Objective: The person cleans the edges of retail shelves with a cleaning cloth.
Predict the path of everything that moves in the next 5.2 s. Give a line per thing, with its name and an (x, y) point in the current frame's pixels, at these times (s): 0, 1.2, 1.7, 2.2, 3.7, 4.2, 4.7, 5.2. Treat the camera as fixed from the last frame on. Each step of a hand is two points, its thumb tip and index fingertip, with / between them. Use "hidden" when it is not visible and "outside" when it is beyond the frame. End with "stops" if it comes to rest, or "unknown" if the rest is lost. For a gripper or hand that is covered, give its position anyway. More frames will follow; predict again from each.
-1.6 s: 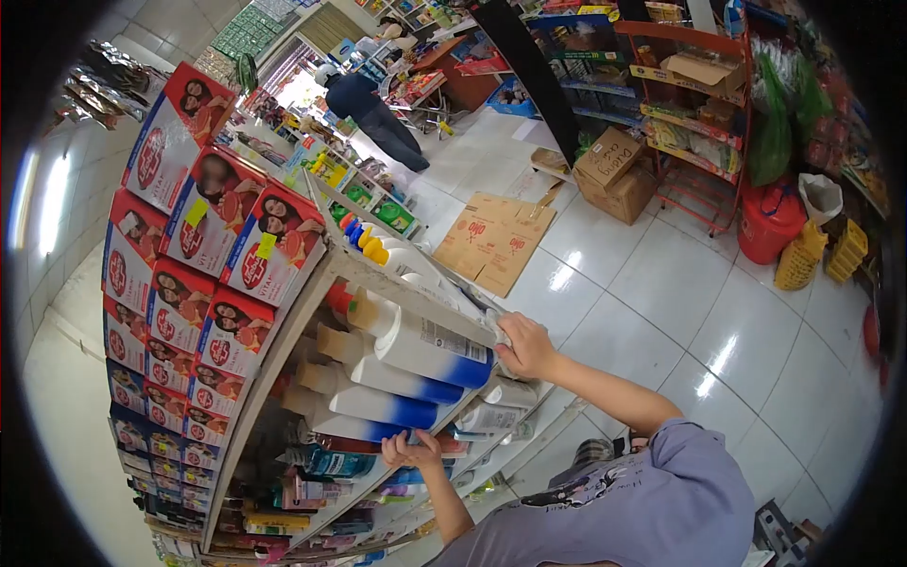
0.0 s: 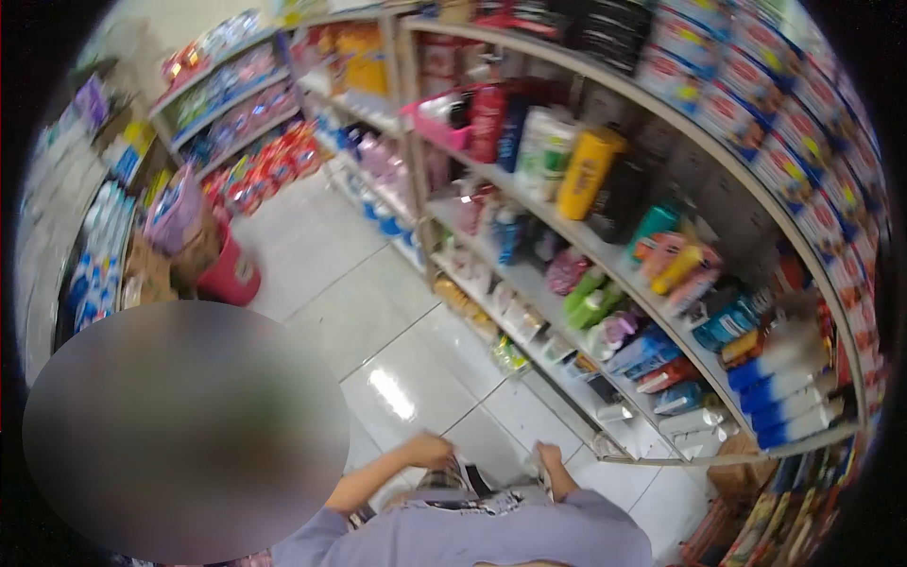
grey cleaning cloth: (540, 464) (285, 166) (297, 90) (313, 81) (310, 86) (311, 87) (301, 109) (286, 143)
left hand: (453, 464)/(456, 456) (236, 223)/(235, 224) (264, 125)/(266, 127) (283, 68)/(284, 67) (299, 61)/(301, 60) (300, 62)/(301, 60) (292, 55)/(291, 54) (296, 72)/(300, 68)
right hand: (536, 449)/(544, 449) (283, 159)/(287, 161) (298, 88)/(300, 86) (303, 82)/(305, 81) (309, 77)/(310, 78) (307, 79)/(309, 80) (299, 106)/(302, 110) (290, 140)/(289, 145)

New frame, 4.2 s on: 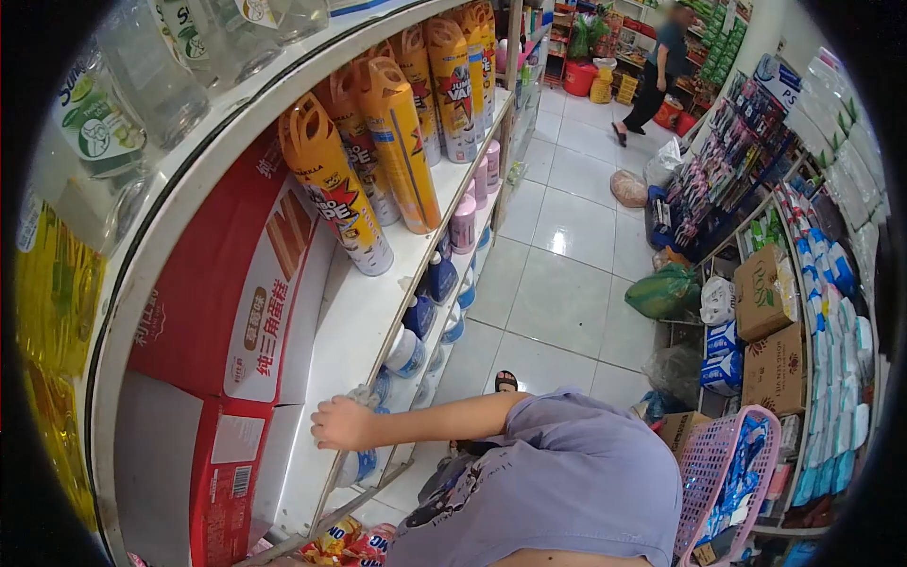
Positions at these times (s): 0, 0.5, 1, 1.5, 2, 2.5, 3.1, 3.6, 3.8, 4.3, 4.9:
grey cleaning cloth: (363, 398) (475, 327) (587, 218) (612, 137) (625, 117) (598, 65) (572, 11) outside outside (552, 9) outside
left hand: (253, 531)/(243, 536) (278, 481)/(268, 502) (547, 121)/(532, 116) (564, 48)/(552, 40) (580, 41)/(576, 35) (568, 35)/(566, 32) (551, 25)/(551, 23) outside outside stops
right hand: (325, 450)/(328, 436) (471, 335)/(475, 325) (581, 211)/(585, 212) (610, 134)/(613, 136) (626, 113)/(627, 114) (596, 61)/(596, 63) (571, 9)/(573, 9) outside outside (552, 11)/(555, 8) outside

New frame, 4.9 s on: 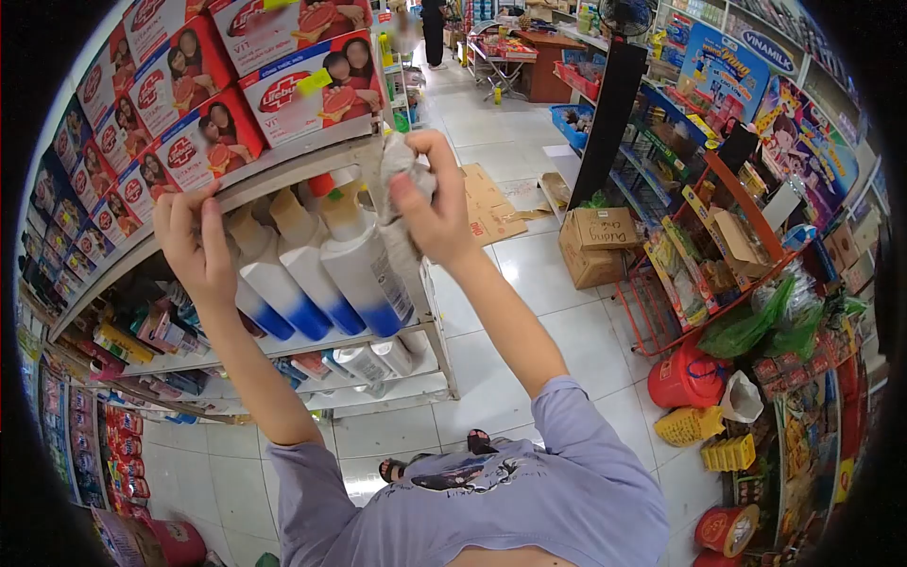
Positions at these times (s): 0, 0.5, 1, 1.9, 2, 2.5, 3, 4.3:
grey cleaning cloth: (401, 181) (417, 289) (392, 215) (389, 192) (392, 196) (399, 231) (415, 269) (422, 312)
right hand: (385, 198)/(409, 175) (400, 297)/(422, 271) (376, 233)/(408, 194) (368, 224)/(395, 173) (365, 221)/(390, 175) (378, 252)/(398, 211) (399, 291)/(419, 260) (409, 321)/(433, 294)

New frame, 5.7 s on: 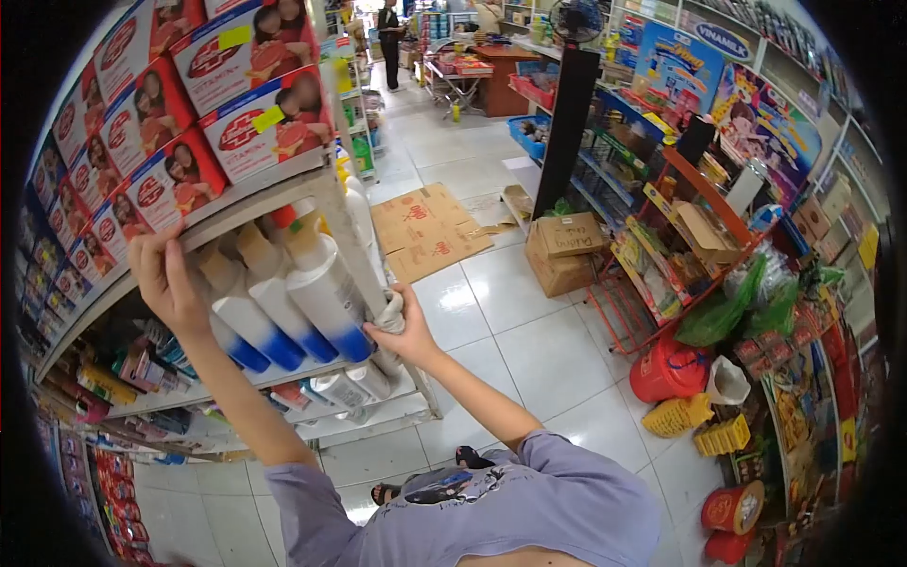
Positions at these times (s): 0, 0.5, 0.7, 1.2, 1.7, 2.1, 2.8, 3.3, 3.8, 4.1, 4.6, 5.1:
grey cleaning cloth: (390, 313) (385, 315) (384, 319) (367, 275) (374, 270) (399, 331) (343, 210) (393, 313) (372, 226) (386, 288) (401, 299) (386, 273)
left hand: (172, 240)/(180, 227) (172, 241)/(179, 225) (173, 242)/(179, 226) (176, 245)/(179, 228) (176, 246)/(182, 222) (175, 247)/(182, 223) (182, 243)/(182, 227) (179, 246)/(178, 229) (186, 267)/(171, 240) (177, 285)/(153, 252) (179, 299)/(158, 272) (188, 305)/(167, 270)
right hand: (370, 327)/(387, 293) (372, 328)/(387, 294) (373, 336)/(390, 293) (349, 290)/(368, 249) (349, 292)/(365, 258) (382, 340)/(394, 314) (312, 216)/(333, 203) (374, 323)/(388, 295) (347, 247)/(367, 209) (373, 297)/(381, 270) (388, 301)/(404, 276) (370, 276)/(395, 248)

